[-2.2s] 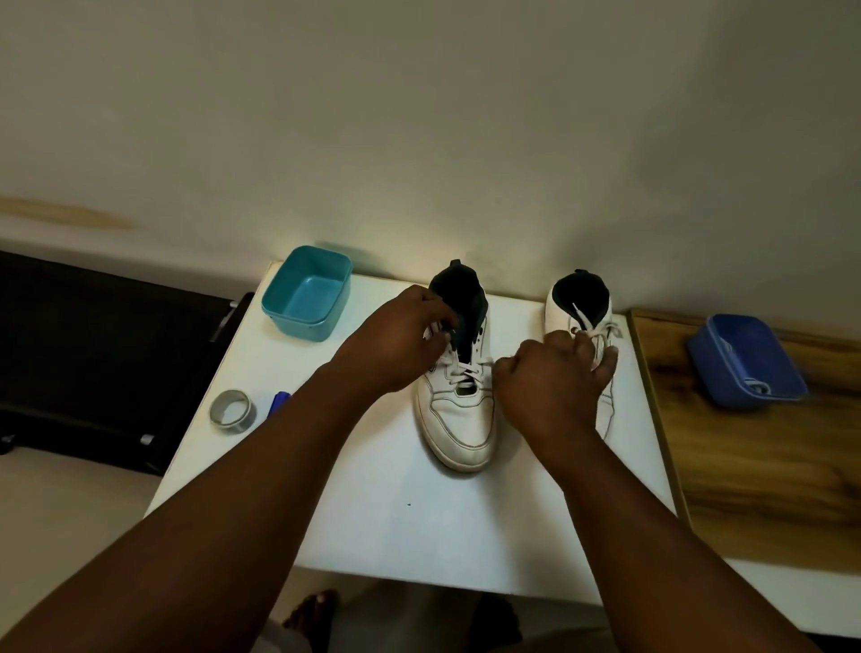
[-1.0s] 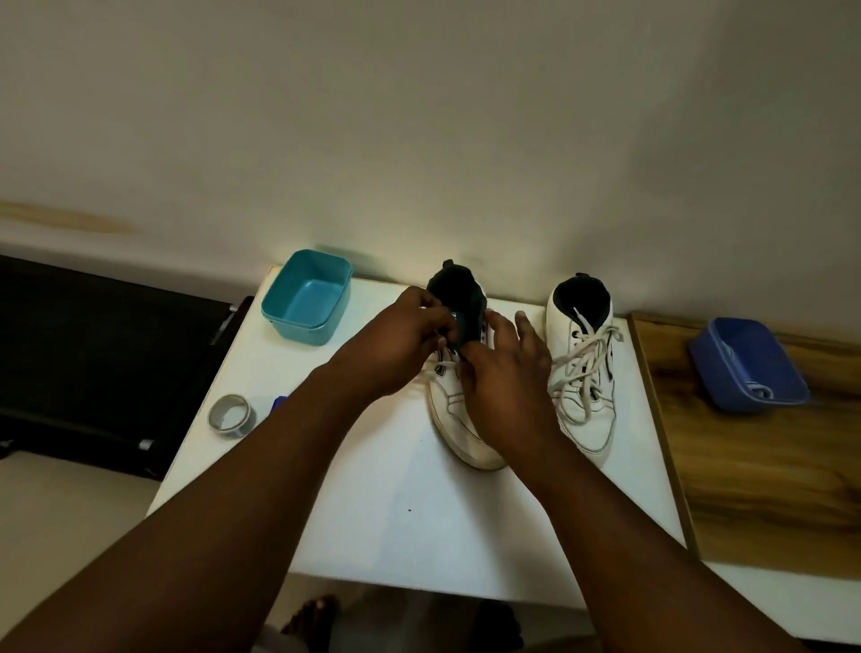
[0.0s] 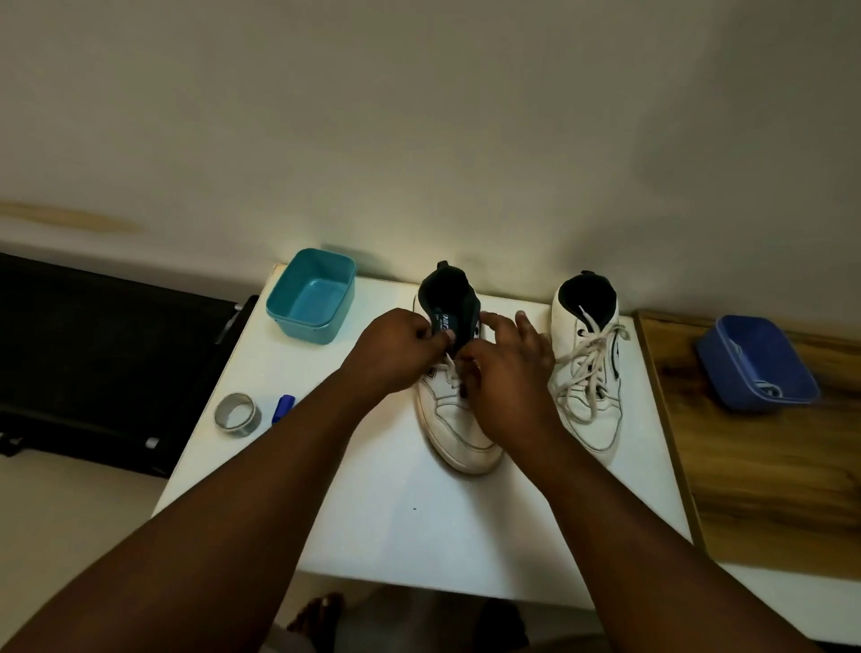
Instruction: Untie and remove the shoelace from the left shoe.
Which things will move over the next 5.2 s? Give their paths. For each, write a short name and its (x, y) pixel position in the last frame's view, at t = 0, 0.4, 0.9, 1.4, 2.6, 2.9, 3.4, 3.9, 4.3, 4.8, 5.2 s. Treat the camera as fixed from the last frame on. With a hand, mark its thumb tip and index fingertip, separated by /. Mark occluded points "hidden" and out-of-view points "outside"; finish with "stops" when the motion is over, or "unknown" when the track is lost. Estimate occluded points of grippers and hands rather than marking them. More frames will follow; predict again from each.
white shoelace: (449, 370) (461, 368) (491, 359) (495, 355) (493, 353) (460, 370) (490, 371) (470, 379) (464, 372) (459, 368) (450, 363)
left hand: (449, 332)/(424, 361) (451, 331)/(426, 357) (448, 332)/(420, 354) (447, 328)/(420, 348) (446, 329)/(421, 347) (444, 329)/(420, 347) (441, 329)/(416, 346) (469, 362)/(456, 358) (449, 360)/(454, 330) (442, 353)/(456, 335) (387, 296)/(381, 290)
right hand: (471, 367)/(462, 359) (496, 357)/(493, 338) (548, 364)/(546, 339) (561, 347)/(558, 334) (543, 356)/(540, 340) (486, 356)/(480, 336) (540, 336)/(531, 347) (481, 363)/(457, 325) (492, 362)/(473, 349) (486, 362)/(463, 345) (491, 356)/(471, 346)

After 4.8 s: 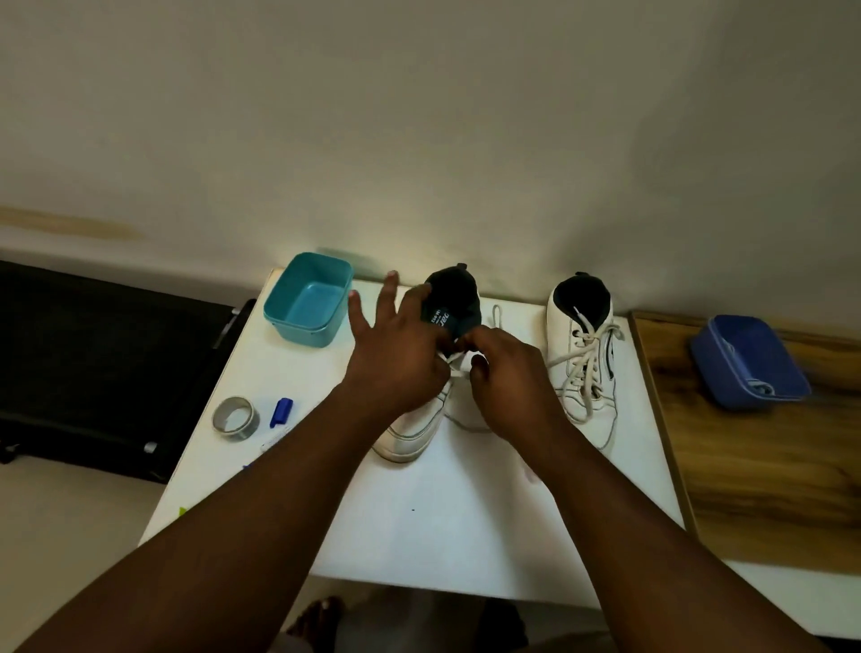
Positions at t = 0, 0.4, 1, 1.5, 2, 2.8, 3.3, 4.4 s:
white shoelace: (456, 370) (447, 365) (448, 367) (437, 355) (427, 372) (452, 375) (433, 380) (438, 374)
left hand: (439, 355)/(453, 337) (384, 299)/(378, 294) (414, 314)/(420, 288) (362, 294)/(352, 281) (365, 278)/(358, 289) (426, 325)/(409, 352) (429, 327)/(416, 356) (432, 330)/(414, 356)
right hand: (483, 364)/(460, 347) (488, 357)/(468, 348) (488, 360)/(471, 349) (483, 357)/(469, 349) (509, 364)/(479, 349) (488, 363)/(476, 356) (450, 378)/(447, 375) (457, 368)/(451, 363)

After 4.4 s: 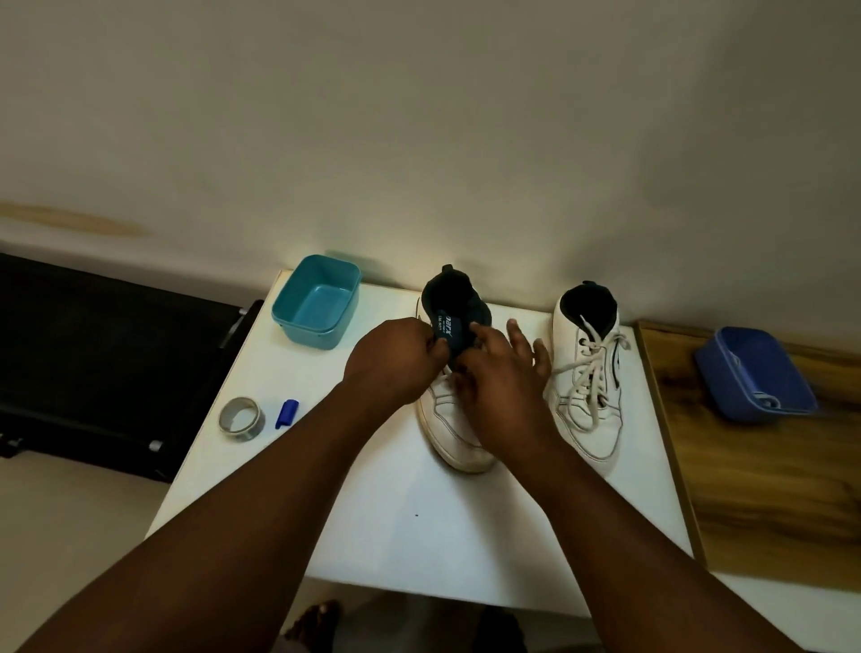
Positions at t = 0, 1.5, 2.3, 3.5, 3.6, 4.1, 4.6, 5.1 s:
white shoelace: (444, 378) (453, 373) (479, 359) (465, 378) (467, 379) (466, 380) (459, 376) (454, 371)
left hand: (439, 334)/(421, 360) (436, 331)/(416, 358) (431, 329)/(412, 353) (455, 361)/(454, 352) (456, 365)/(455, 359) (452, 365)/(461, 354) (445, 366)/(449, 344) (425, 322)/(417, 330)
right hand: (463, 373)/(457, 368) (484, 363)/(477, 335) (533, 347)/(528, 342) (487, 368)/(467, 323) (485, 373)/(458, 329) (497, 372)/(473, 354) (494, 365)/(473, 356) (476, 351)/(472, 353)

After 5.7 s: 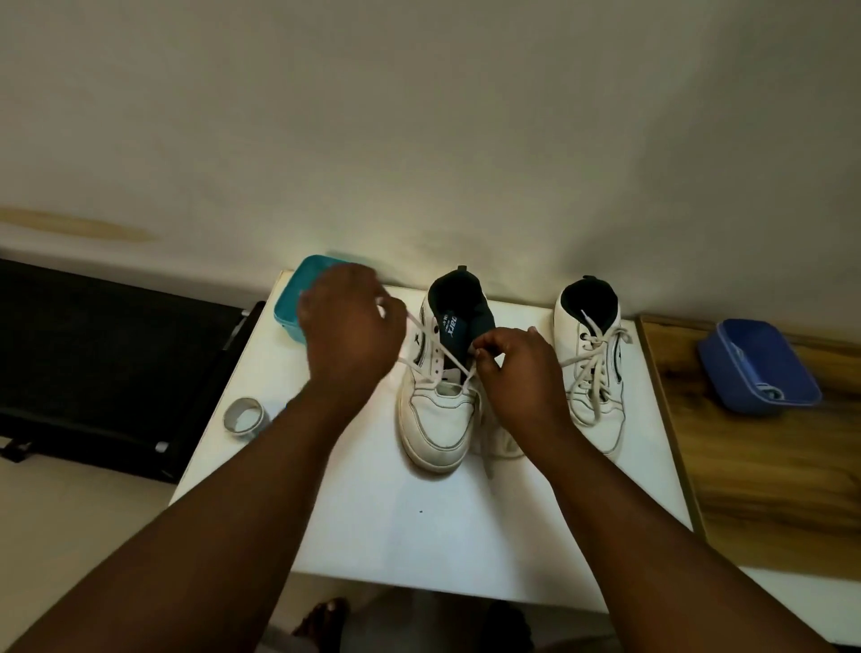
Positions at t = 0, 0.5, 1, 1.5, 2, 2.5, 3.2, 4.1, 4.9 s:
white shoelace: (452, 364) (461, 365) (469, 377) (453, 383) (441, 397) (450, 379) (441, 384) stops
left hand: (387, 303)/(380, 303) (432, 327)/(430, 324) (451, 356)/(450, 350) (402, 314)/(395, 321) (450, 335)/(414, 345) (430, 330)/(416, 341) (428, 331)/(416, 339) (436, 333)/(427, 334) (435, 333)/(424, 337)
right hand: (486, 346)/(477, 348) (486, 348)/(476, 343) (486, 348)/(474, 343) (475, 354)/(469, 342) (448, 374)/(447, 371) (475, 388)/(471, 368) (461, 377)/(454, 374) (470, 376)/(472, 359) (469, 374)/(462, 375)

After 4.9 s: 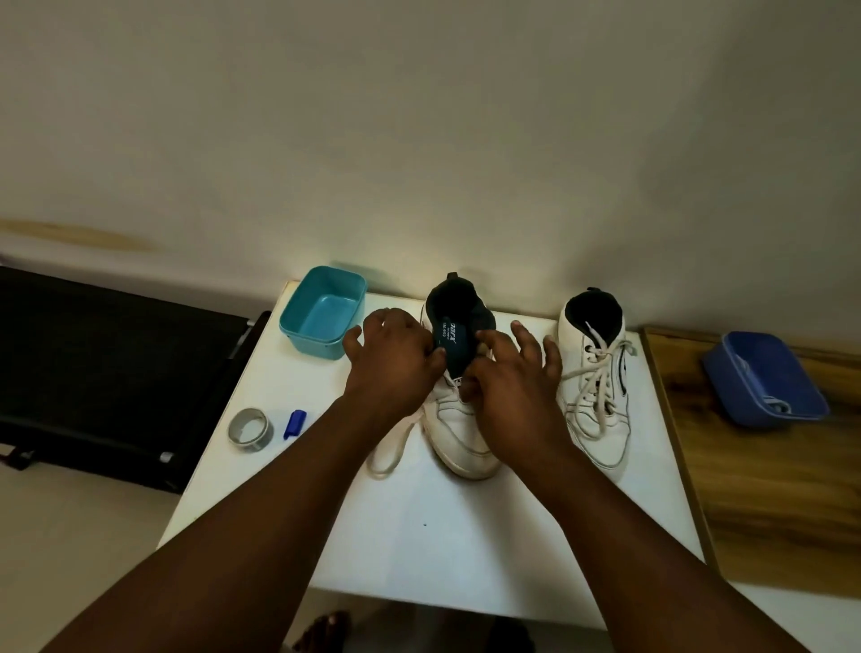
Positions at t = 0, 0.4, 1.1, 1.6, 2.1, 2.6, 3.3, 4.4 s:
white shoelace: (448, 392) (455, 385) (455, 382) (441, 395) (445, 392) (451, 390) (493, 385) (453, 343)
left hand: (440, 345)/(429, 348) (436, 341)/(424, 343) (432, 340)/(421, 338) (437, 341)/(427, 340) (438, 339)/(426, 339) (439, 340)/(429, 343) (437, 343)/(419, 332) (359, 186)/(347, 165)
right hand: (473, 386)/(467, 387) (488, 375)/(483, 355) (485, 379)/(479, 374) (463, 386)/(458, 387) (462, 385)/(456, 376) (481, 380)/(474, 355) (526, 365)/(523, 373) (471, 377)/(473, 365)

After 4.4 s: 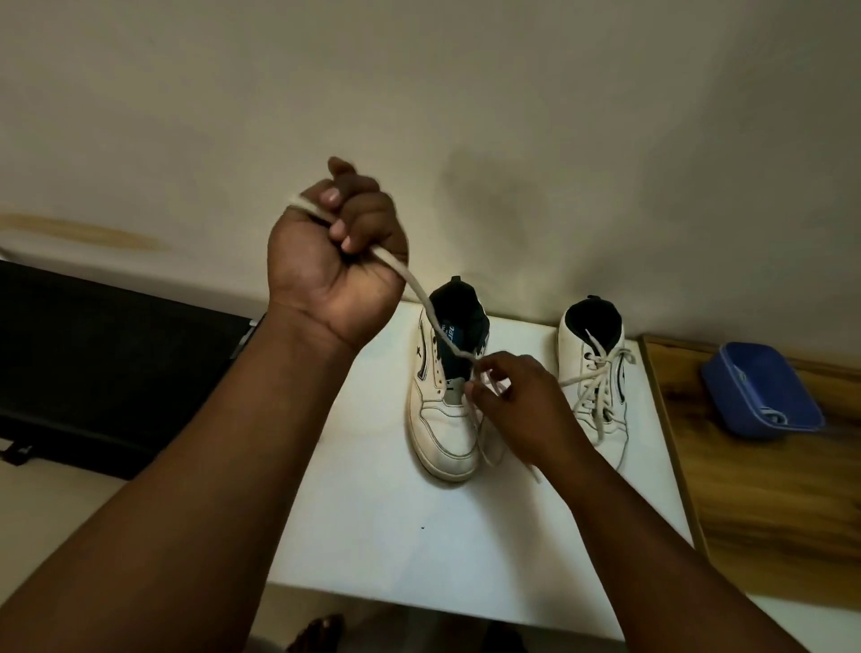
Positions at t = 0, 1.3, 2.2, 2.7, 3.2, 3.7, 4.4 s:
white shoelace: (455, 347) (491, 319) (447, 451) (481, 398) (492, 388) (506, 385) (515, 387)
left hand: (367, 191)/(356, 170) (388, 150)/(418, 177) (436, 439)/(453, 385) (446, 354)/(428, 374) (446, 351)/(424, 373) (443, 351)/(420, 373) (438, 355)/(419, 375)
right hand: (471, 381)/(474, 370) (568, 301)/(543, 312) (479, 391)/(487, 401) (558, 387)/(566, 389) (592, 373)/(578, 369) (575, 369)/(564, 373) (582, 370)/(587, 352)

